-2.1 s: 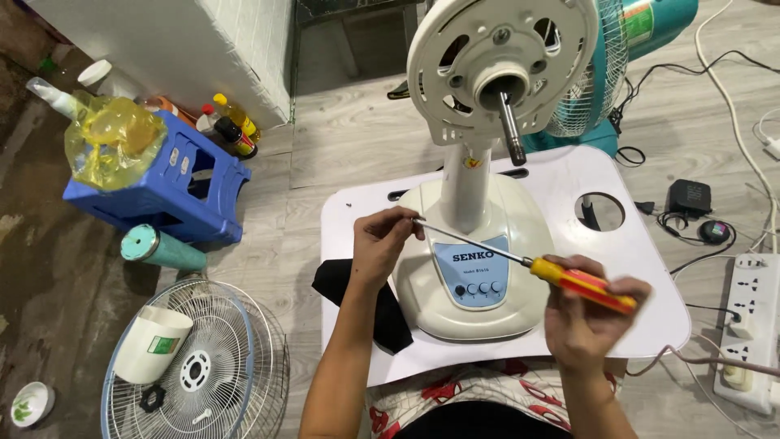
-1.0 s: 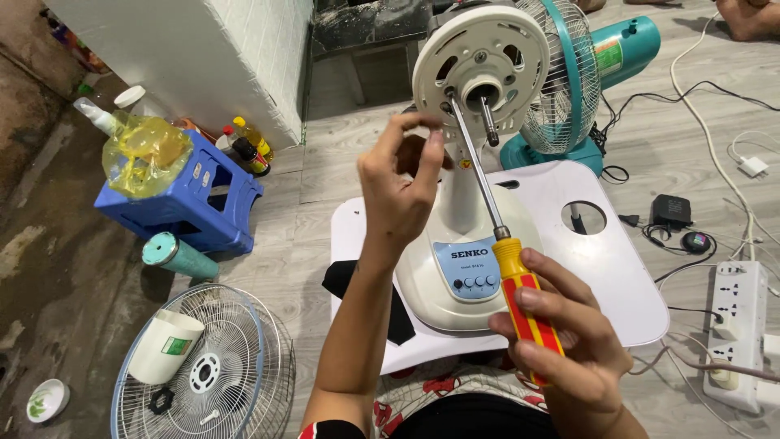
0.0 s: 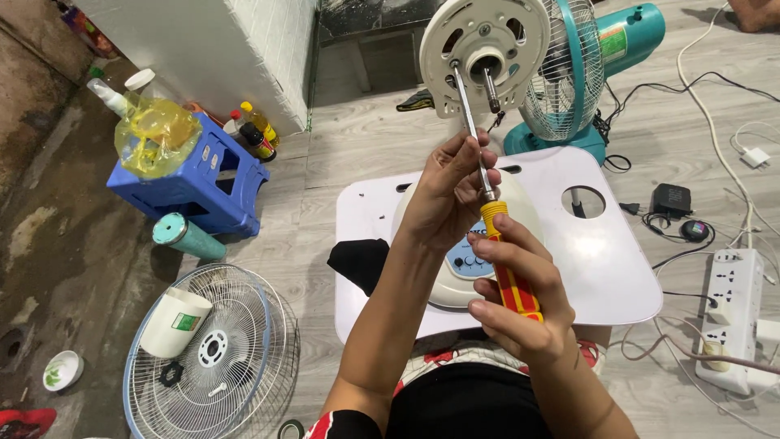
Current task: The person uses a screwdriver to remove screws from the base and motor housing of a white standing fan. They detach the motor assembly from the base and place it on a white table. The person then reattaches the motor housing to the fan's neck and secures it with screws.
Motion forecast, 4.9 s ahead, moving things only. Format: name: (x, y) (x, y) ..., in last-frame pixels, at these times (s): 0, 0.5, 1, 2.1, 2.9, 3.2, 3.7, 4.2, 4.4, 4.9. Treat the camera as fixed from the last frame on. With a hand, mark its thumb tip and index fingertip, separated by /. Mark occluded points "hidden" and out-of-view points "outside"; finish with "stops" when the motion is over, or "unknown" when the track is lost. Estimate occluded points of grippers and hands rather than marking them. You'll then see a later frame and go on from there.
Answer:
left hand: (468, 145)/(485, 134) (457, 140)/(477, 118) (458, 134)/(480, 117) (451, 124)/(477, 103) (451, 107)/(481, 82) (443, 108)/(474, 90) (452, 120)/(474, 92) (454, 125)/(477, 107) (452, 128)/(484, 88) (456, 135)/(476, 98)
right hand: (477, 284)/(470, 306) (470, 298)/(474, 327) (474, 298)/(471, 317) (470, 306)/(471, 319) (469, 304)/(475, 318) (470, 306)/(473, 320) (467, 300)/(476, 315) (464, 296)/(486, 303) (463, 291)/(489, 301) (465, 293)/(493, 295)

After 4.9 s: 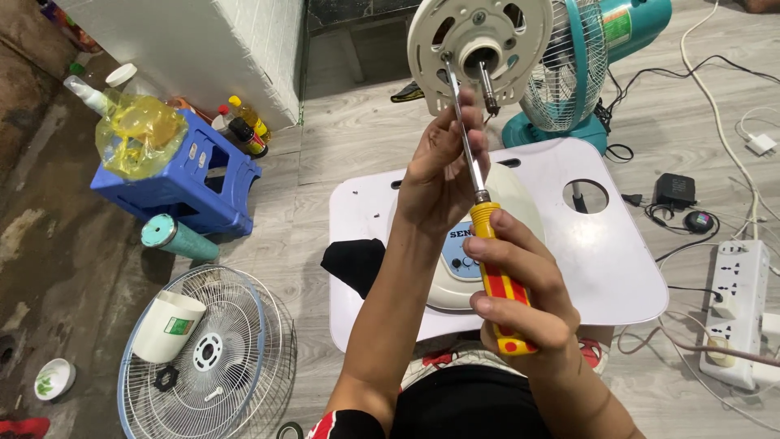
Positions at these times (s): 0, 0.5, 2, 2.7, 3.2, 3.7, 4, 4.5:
red and yellow screwdriver: (483, 202) (476, 209) (477, 207) (476, 195) (499, 186) (626, 155) (646, 160) (643, 171)
white Senko fan body: (467, 154) (467, 154) (467, 154) (467, 154) (459, 156) (469, 153) (472, 157) (476, 167)
small dark screw: (445, 55) (445, 60) (446, 61) (446, 57) (445, 57) (482, 59) (495, 59) (496, 70)
left hand: (449, 130)/(470, 90) (443, 132)/(464, 95) (446, 118)/(474, 78) (412, 90)/(443, 106) (490, 134)/(463, 108) (494, 127)/(453, 102) (487, 137)/(420, 71) (477, 90)/(466, 28)
right hand: (462, 297)/(492, 300) (457, 295)/(479, 300) (461, 296)/(478, 307) (457, 282)/(466, 274) (499, 265)/(517, 261) (662, 208)/(748, 207) (682, 215)/(701, 194) (693, 224)/(683, 180)

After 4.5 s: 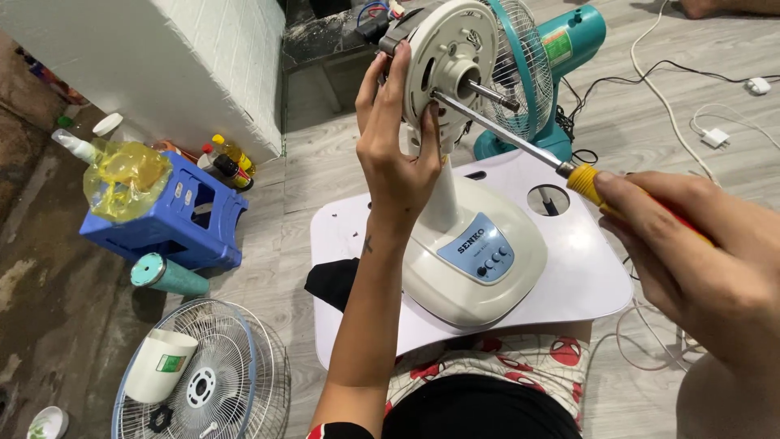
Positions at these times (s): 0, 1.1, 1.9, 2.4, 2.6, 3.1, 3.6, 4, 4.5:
red and yellow screwdriver: (573, 174) (508, 255) (477, 271) (472, 271) (470, 269) (482, 262) (588, 212) (630, 180) (625, 162)
small dark screw: (335, 216) (331, 219) (382, 240) (390, 241) (389, 241) (399, 232) (477, 192) (477, 124) (467, 106)
left hand: (428, 111)/(404, 59) (331, 225)/(332, 208) (377, 234)/(374, 228) (390, 235)/(387, 237) (387, 235)/(385, 238) (398, 229)/(394, 224) (470, 187)/(488, 176) (504, 160)/(509, 129) (404, 177)/(373, 139)
right hand: (622, 219)/(605, 180) (529, 282)/(522, 253) (499, 291)/(498, 271) (490, 290)/(493, 273) (489, 290)/(491, 271) (506, 285)/(521, 267) (634, 222)/(662, 200) (683, 207)/(733, 188) (677, 193)/(738, 178)

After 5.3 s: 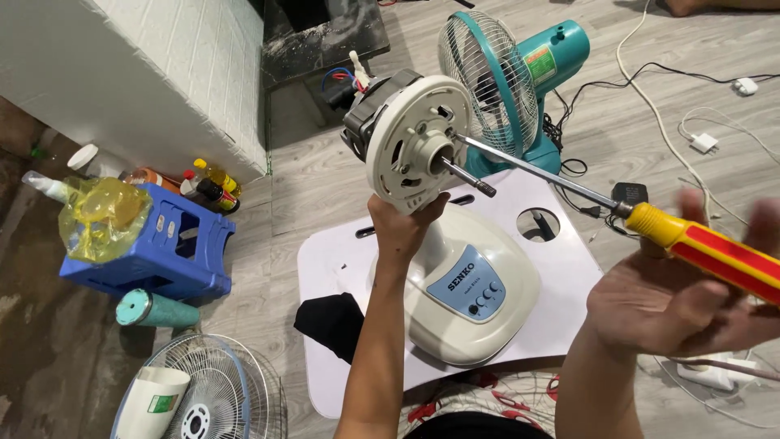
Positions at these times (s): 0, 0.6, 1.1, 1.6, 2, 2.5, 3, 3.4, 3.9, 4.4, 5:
red and yellow screwdriver: (628, 212) (636, 207) (593, 126) (566, 142) (564, 119) (558, 113) (561, 114) (559, 110) (553, 118) (557, 129) (556, 139)
white Senko fan body: (420, 226) (420, 231) (403, 224) (399, 223) (401, 224) (390, 228) stops
small dark screw: (452, 133) (457, 134) (416, 129) (399, 140) (392, 116) (401, 107) hidden hidden hidden hidden hidden
left hand: (445, 198)/(420, 171) (447, 198)/(419, 168) (421, 183)/(350, 151) (410, 190)/(368, 168) (409, 185)/(352, 161) stops
right hand: (701, 276)/outside (759, 304)/(758, 221) (700, 152)/(709, 107) (668, 164)/(703, 133) (656, 157)/(690, 132) (648, 158)/(686, 140) (665, 164)/(680, 129) (655, 144)/(671, 119) (650, 160)/(647, 120) (643, 171)/(649, 161) (639, 171)/(631, 141)

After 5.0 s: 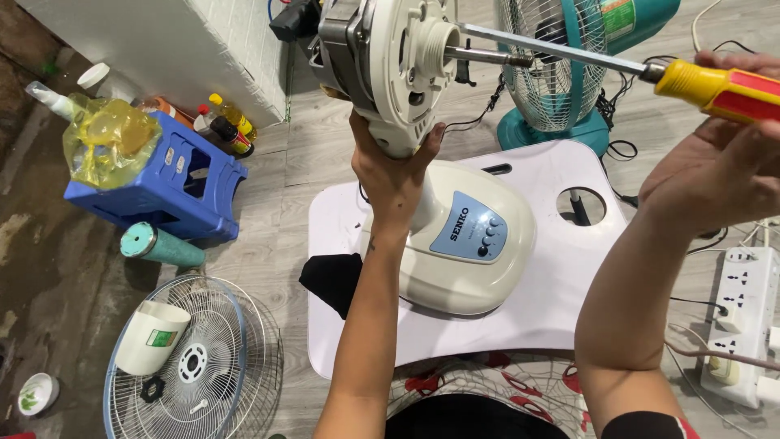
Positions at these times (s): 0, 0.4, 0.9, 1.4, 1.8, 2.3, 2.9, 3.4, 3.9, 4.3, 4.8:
red and yellow screwdriver: (652, 73) (662, 53) (661, 65) (665, 55) (663, 58) (660, 56) (658, 46) (656, 51) (662, 42) (648, 67) (605, 190)
left hand: (444, 129)/(374, 92) (447, 132)/(374, 95) (446, 133)/(372, 91) (448, 132)/(377, 94) (448, 131)/(375, 94) (447, 131)/(380, 93) (457, 136)/(357, 76) (432, 125)/(374, 86) (433, 119)/(371, 86) (427, 123)/(374, 84) (411, 139)/(385, 104)
right hand: (773, 119)/(767, 78) (771, 110)/outside (753, 122)/(775, 88) (759, 117)/(771, 47) (759, 106)/(774, 69) outside (759, 69)/outside outside outside outside (702, 316)/outside

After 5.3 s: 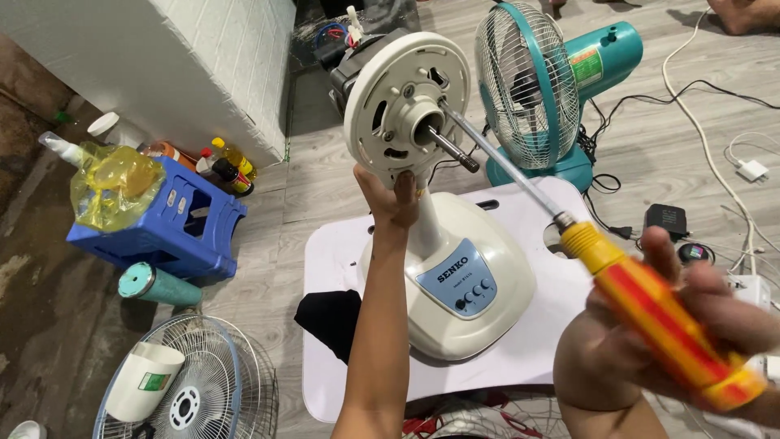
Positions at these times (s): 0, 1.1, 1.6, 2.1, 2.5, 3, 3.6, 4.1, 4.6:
red and yellow screwdriver: (570, 228) (587, 206) (589, 204) (600, 209) (582, 283) (420, 339) (411, 370) stops
white Senko fan body: (414, 209) (414, 212) (416, 211) (418, 212) (413, 206) (411, 213) (411, 213) (413, 211) (561, 204)
left hand: (408, 170)/(398, 137) (409, 170)/(406, 141) (410, 170)/(404, 140) (418, 171)/(420, 149) (428, 177)/(402, 123) (323, 269)/(324, 257) (352, 278)/(354, 270) stops
right hand: (657, 340)/(712, 309) (663, 305)/(727, 283) (673, 303)/(767, 291) (684, 315)/(763, 322) (665, 365)/(725, 363) (439, 352)/(464, 342) (432, 356)/(435, 353) (398, 231)/(391, 184) (510, 184)/(533, 158)

